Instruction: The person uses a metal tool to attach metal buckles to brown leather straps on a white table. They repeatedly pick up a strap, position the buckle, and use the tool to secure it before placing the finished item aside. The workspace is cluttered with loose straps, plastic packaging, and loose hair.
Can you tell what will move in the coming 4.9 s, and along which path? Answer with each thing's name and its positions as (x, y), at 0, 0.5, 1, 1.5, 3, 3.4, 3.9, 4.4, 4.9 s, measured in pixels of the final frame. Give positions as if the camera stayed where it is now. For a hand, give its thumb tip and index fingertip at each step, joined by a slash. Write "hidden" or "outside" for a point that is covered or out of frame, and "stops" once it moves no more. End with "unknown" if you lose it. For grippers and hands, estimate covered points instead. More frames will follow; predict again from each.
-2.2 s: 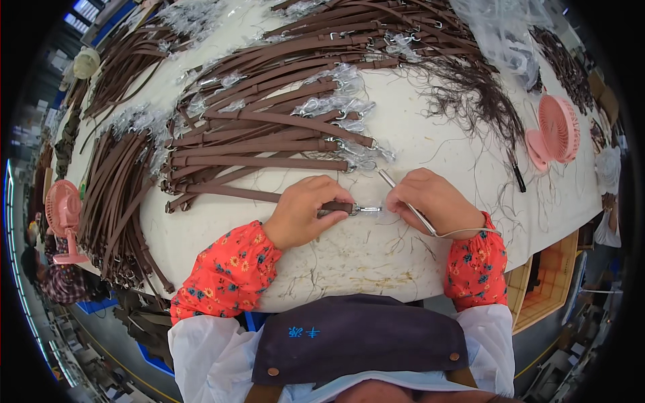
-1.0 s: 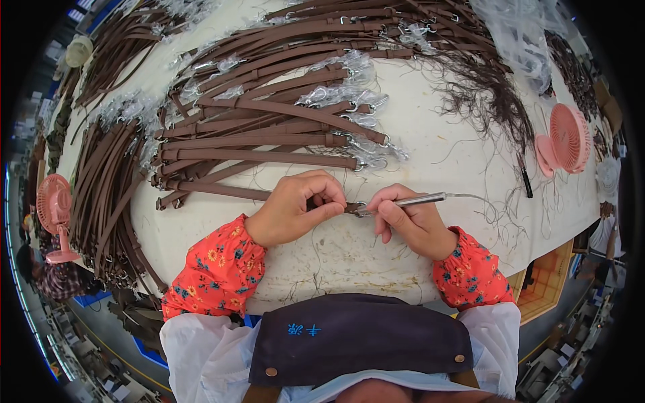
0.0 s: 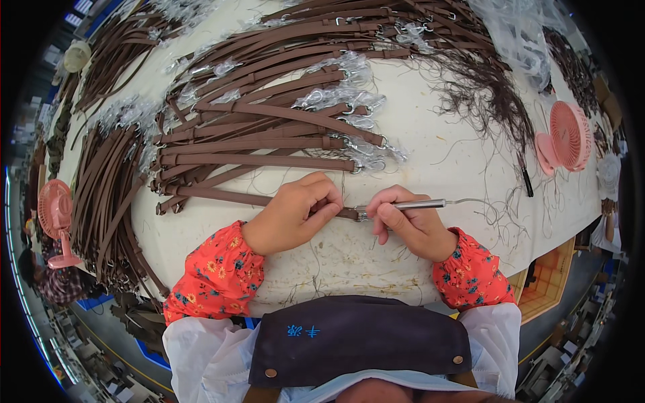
silver pen-shaped corded tool: (411, 205) (413, 205) (414, 199) (412, 203) (412, 201) (411, 201) (418, 203) (420, 198) (420, 190)
brown leather strap with clasp: (257, 200) (257, 200) (259, 200) (259, 200) (259, 205) (260, 205) (256, 209) (254, 238) (254, 238)
brown leather strap with clasp: (258, 160) (258, 160) (258, 160) (258, 160) (258, 160) (258, 160) (258, 160) (264, 183) (269, 181)
left hand: (334, 210)/(334, 207) (332, 223)/(333, 211) (334, 218)/(332, 209) (336, 207)/(337, 200) (342, 202)/(338, 198) (338, 206)/(336, 201) (335, 203)/(332, 199) (341, 212)/(349, 193) (343, 218)/(359, 211)
right hand: (382, 210)/(369, 211) (383, 210)/(370, 210) (395, 199)/(380, 199) (384, 208)/(370, 210) (386, 204)/(372, 207) (385, 205)/(371, 208) (390, 206)/(376, 208) (405, 197)/(386, 191) (404, 187)/(385, 182)

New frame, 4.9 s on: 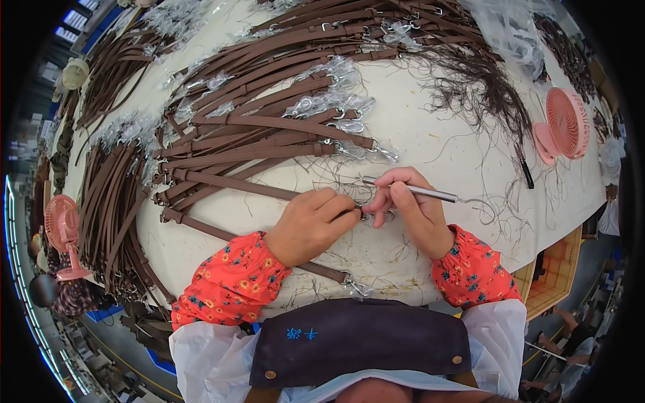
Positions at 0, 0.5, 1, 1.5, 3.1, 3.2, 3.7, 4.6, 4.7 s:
silver pen-shaped corded tool: (413, 189) (411, 189) (408, 193) (410, 191) (415, 181) (414, 179) (400, 180) (417, 183) (417, 179)
brown leather strap with clasp: (264, 189) (264, 192) (265, 192) (266, 192) (254, 192) (250, 187) (271, 189) (274, 181) (272, 180)
left hand: (340, 221)/(355, 214) (345, 208)/(342, 203) (343, 209)/(340, 203) (344, 217)/(340, 213) (355, 206)/(350, 201) (352, 203)/(346, 198) (332, 196)/(328, 193) stops
right hand: (396, 188)/(378, 184) (390, 190)/(377, 205) (384, 194)/(373, 210) (387, 191)/(376, 205) (412, 169)/(396, 178) (408, 169)/(392, 178) (376, 184)/(371, 186) (380, 178)/(370, 174) (385, 176)/(373, 178)

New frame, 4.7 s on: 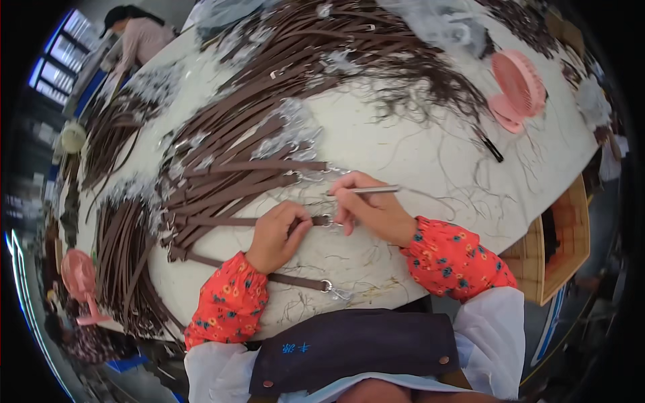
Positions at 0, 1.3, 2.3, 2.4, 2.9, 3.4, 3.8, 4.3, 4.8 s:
silver pen-shaped corded tool: (365, 190) (362, 195) (358, 200) (355, 201) (334, 194) (326, 187) (356, 189) (363, 207) (373, 175)
brown leather strap with clasp: (248, 222) (241, 230) (243, 231) (241, 232) (219, 237) (271, 226) (248, 263) stops
brown leather strap with clasp: (240, 190) (240, 190) (240, 190) (240, 190) (235, 193) (230, 196) (226, 199) (252, 228) (253, 226)
left hand: (300, 225)/(299, 221) (310, 225)/(307, 218) (309, 221)/(307, 220) (305, 220)/(303, 219) (301, 245)/(298, 237) (290, 235)/(292, 225) (290, 216)/(292, 191) (323, 235)/(320, 217) (325, 237)/(330, 231)
right hand: (334, 196)/(327, 200) (340, 201)/(335, 214) (333, 210)/(329, 220) (331, 211)/(327, 221) (321, 198)/(313, 194) (314, 192)/(308, 183) (333, 181)/(327, 174) (339, 201)/(331, 192) (354, 174)/(342, 178)

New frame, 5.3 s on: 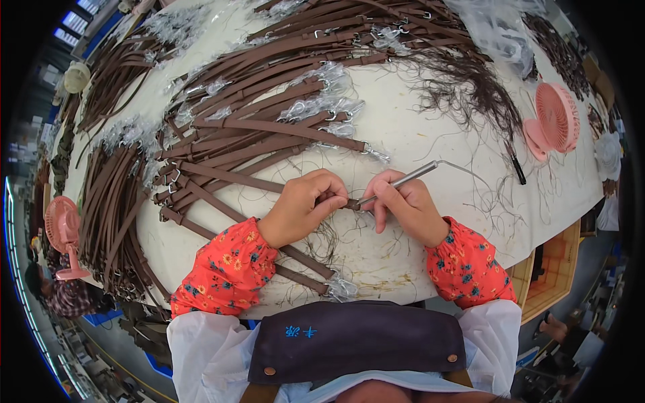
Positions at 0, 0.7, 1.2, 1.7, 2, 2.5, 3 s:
silver pen-shaped corded tool: (403, 179) (403, 180) (404, 180) (411, 174) (412, 173) (402, 176) (383, 173)
brown leather strap with clasp: (264, 185) (265, 184) (266, 185) (266, 185) (268, 182) (263, 181) (307, 180)
left hand: (340, 202)/(340, 197) (340, 204)/(339, 201) (339, 218)/(338, 212) (332, 207)/(331, 196) (338, 208)/(339, 197) (329, 192)/(330, 187) (321, 174)/(337, 159)
right hand: (378, 184)/(368, 205) (377, 184)/(368, 202) (380, 181)/(370, 205) (394, 169)/(375, 182) (393, 168)/(375, 181) (380, 177)/(365, 194) (371, 159)/(356, 148)

